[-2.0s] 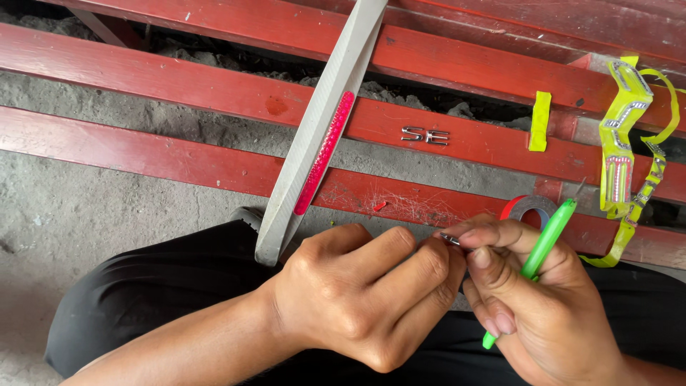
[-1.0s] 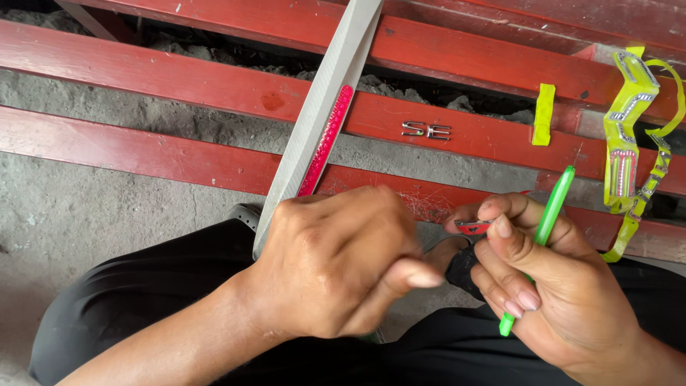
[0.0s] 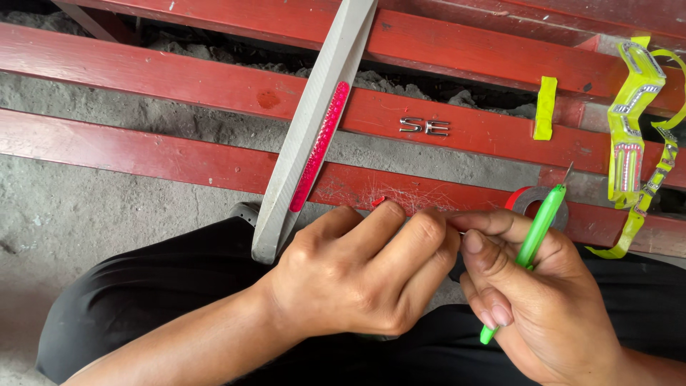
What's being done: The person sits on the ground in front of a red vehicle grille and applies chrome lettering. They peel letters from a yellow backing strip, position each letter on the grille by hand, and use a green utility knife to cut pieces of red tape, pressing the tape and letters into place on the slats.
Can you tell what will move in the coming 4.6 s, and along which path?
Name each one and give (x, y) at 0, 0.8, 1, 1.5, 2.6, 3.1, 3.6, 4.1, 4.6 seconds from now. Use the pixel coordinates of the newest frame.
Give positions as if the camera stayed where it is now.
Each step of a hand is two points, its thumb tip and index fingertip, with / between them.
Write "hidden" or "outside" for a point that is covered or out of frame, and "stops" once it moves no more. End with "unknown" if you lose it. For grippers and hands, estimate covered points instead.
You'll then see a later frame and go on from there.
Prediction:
green utility knife: (528, 252) (530, 243) (523, 243) (546, 245) (538, 245) (520, 268) (522, 274) (540, 269) (575, 238)
chrome letter A with red tape backing: (461, 234) (464, 228) (453, 224) hidden (444, 254) (433, 257) (429, 264) (451, 233) (468, 214)
left hand: (423, 232)/(424, 233) (441, 253)/(447, 227) (436, 253)/(446, 225) (425, 262)/(443, 236) (438, 274)/(443, 237) (434, 275)/(435, 253) (422, 278)/(437, 255) (440, 226)/(446, 238) (463, 235)/(456, 233)
right hand: (481, 246)/(456, 229) (492, 231)/(466, 224) (478, 238)/(451, 227) (473, 264)/(454, 226) (475, 261)/(449, 230) (450, 263)/(456, 244) (455, 273)/(456, 264) (455, 244)/(465, 225) (491, 231)/(482, 219)

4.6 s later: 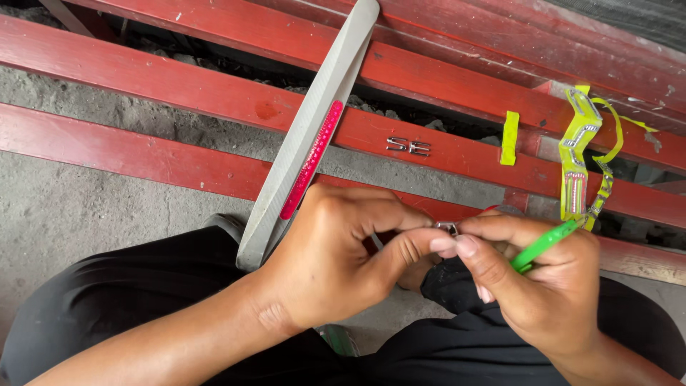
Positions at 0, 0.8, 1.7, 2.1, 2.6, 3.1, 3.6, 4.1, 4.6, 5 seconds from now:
green utility knife: (533, 252) (525, 247) (506, 267) (516, 257) (510, 258) (476, 240) (449, 238) (463, 243) (478, 248) (478, 253)
chrome letter A with red tape backing: (446, 228) (440, 248) (425, 260) (441, 248) (440, 234) (406, 216) hidden hidden hidden hidden
left hand: (444, 245)/(437, 244) (430, 284)/(458, 222) (424, 294)/(455, 252) (452, 267)/(475, 236) (443, 261)/(447, 217) (407, 230)/(412, 203) (385, 235)/(380, 223) (386, 237)/(375, 235) (373, 239)/(357, 250) (377, 247)/(363, 253)
right hand: (464, 245)/(456, 234) (471, 249)/(449, 252) (452, 278)/(437, 293) (460, 257)/(444, 272) (489, 254)/(475, 229) (476, 240)/(469, 206) (463, 250)/(448, 209) (453, 237)/(436, 206) (441, 250)/(437, 229) (439, 252)/(432, 227)

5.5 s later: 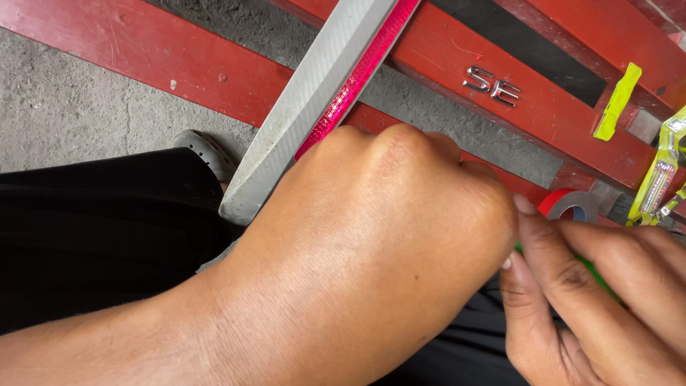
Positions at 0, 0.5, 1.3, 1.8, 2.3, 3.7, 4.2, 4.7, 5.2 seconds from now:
green utility knife: (590, 270) (532, 232) (566, 238) (551, 240) (524, 242) (548, 268) (544, 253) (684, 246) (680, 231)
left hand: (449, 233)/(457, 212) (414, 236)/(436, 210) (431, 250)/(426, 246) (430, 249)/(424, 254) (422, 245)/(416, 253) (439, 242)/(431, 241) (438, 240)/(429, 243) (447, 220)/(417, 206) (520, 248)/(502, 195)
right hand: (521, 250)/(527, 206) (519, 242)/(530, 189) (481, 229)/(486, 208) (481, 228)/(490, 218) (473, 230)/(494, 226) (492, 230)/(507, 214) (490, 226)/(508, 221) (594, 238)/(576, 240) (594, 188)/(585, 178)

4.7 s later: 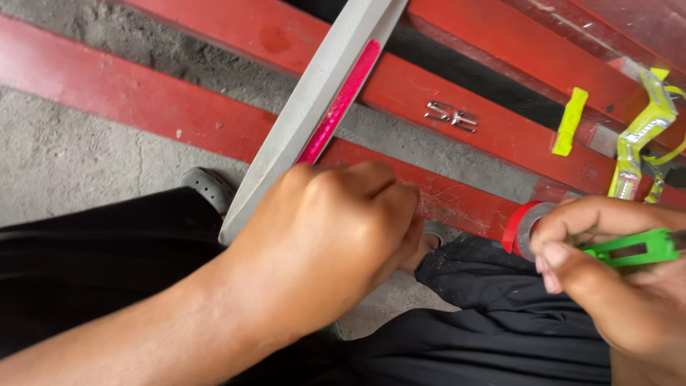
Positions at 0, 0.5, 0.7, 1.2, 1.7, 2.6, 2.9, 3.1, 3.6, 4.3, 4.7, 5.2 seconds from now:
green utility knife: (630, 249) (626, 235) (614, 230) (569, 246) (525, 251) (602, 226) (563, 234) (544, 248) (550, 254) (577, 257) (584, 246) (559, 224)
chrome letter A with red tape backing: hidden (449, 226) (454, 228) hidden hidden (439, 245) (450, 244) (462, 250) (495, 262) (540, 284) (572, 282) hidden
left hand: (412, 236)/(384, 224) (462, 255)/(443, 210) (478, 254)/(450, 222) (419, 255)/(412, 229) (404, 259)/(395, 262) (449, 268)/(439, 240) (463, 269)/(443, 246) (464, 276)/(456, 235) (498, 297)/(532, 201) (546, 311)/(545, 250) (476, 319)/(502, 268) (441, 289)/(419, 267)
right hand: (555, 246)/(539, 249) (549, 201)/(541, 192) (524, 205)/(520, 184) (486, 257)/(482, 223) (457, 243)/(465, 220) (558, 226)/(544, 253) (528, 244)/(504, 256) (500, 259)/(478, 256) (529, 254)/(487, 258) (549, 287)/(507, 284) (558, 286)/(521, 263) (524, 250)/(489, 232)

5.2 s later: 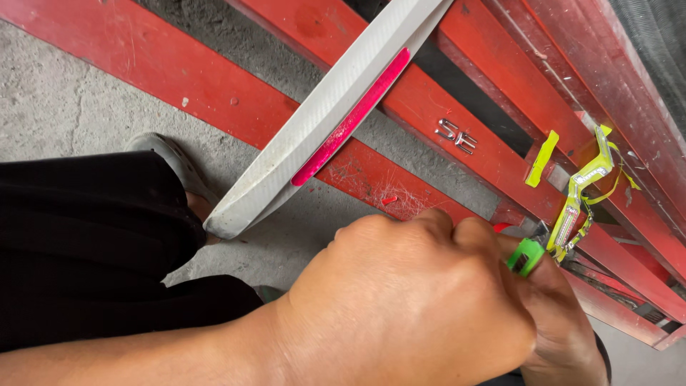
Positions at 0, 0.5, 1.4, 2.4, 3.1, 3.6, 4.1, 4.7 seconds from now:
green utility knife: (524, 258) (531, 265) (502, 298) outside (548, 375) (562, 337) (521, 369) (480, 383)
chrome letter A with red tape backing: hidden hidden (498, 327) (495, 349) (482, 325) (517, 385) outside hidden
left hand: (450, 315)/(434, 294) (439, 288)/(439, 257) (502, 328)/(531, 317) (500, 347)/(519, 335) (475, 331)/(485, 313) (502, 377)/(542, 368) (526, 383)/(548, 367) outside
right hand: (496, 277)/(463, 255) (501, 275)/(473, 255) (463, 303)/(453, 281) (491, 352)/(517, 333) (478, 315)/(503, 308) (504, 325)/(484, 306) (499, 376)/(459, 360) outside

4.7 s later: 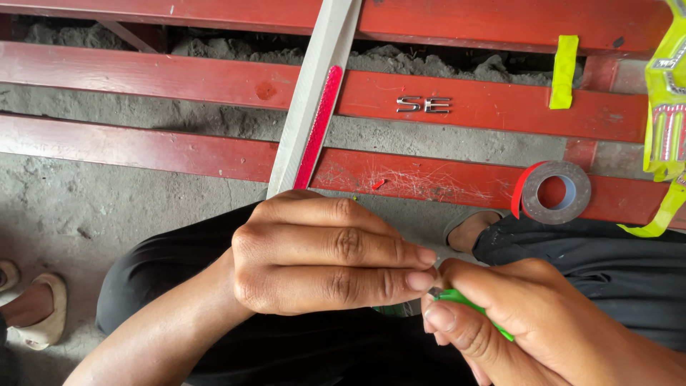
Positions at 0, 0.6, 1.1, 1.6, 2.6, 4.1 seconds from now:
green utility knife: (474, 308) (474, 312) (468, 307) (523, 289) (520, 318) (549, 307)
chrome letter A with red tape backing: hidden hidden (407, 295) (406, 280) (415, 274) (372, 305)
left hand: (411, 293)/(422, 273) (408, 297)/(423, 280) (415, 294)/(418, 281) (408, 276)/(416, 265) (406, 277)/(409, 263) (395, 301)/(389, 284)
right hand: (433, 321)/(442, 337) (434, 324)/(468, 362) (436, 318)/(455, 351) (442, 285)/(458, 254) (432, 262)/(447, 245) (448, 289)/(452, 265)

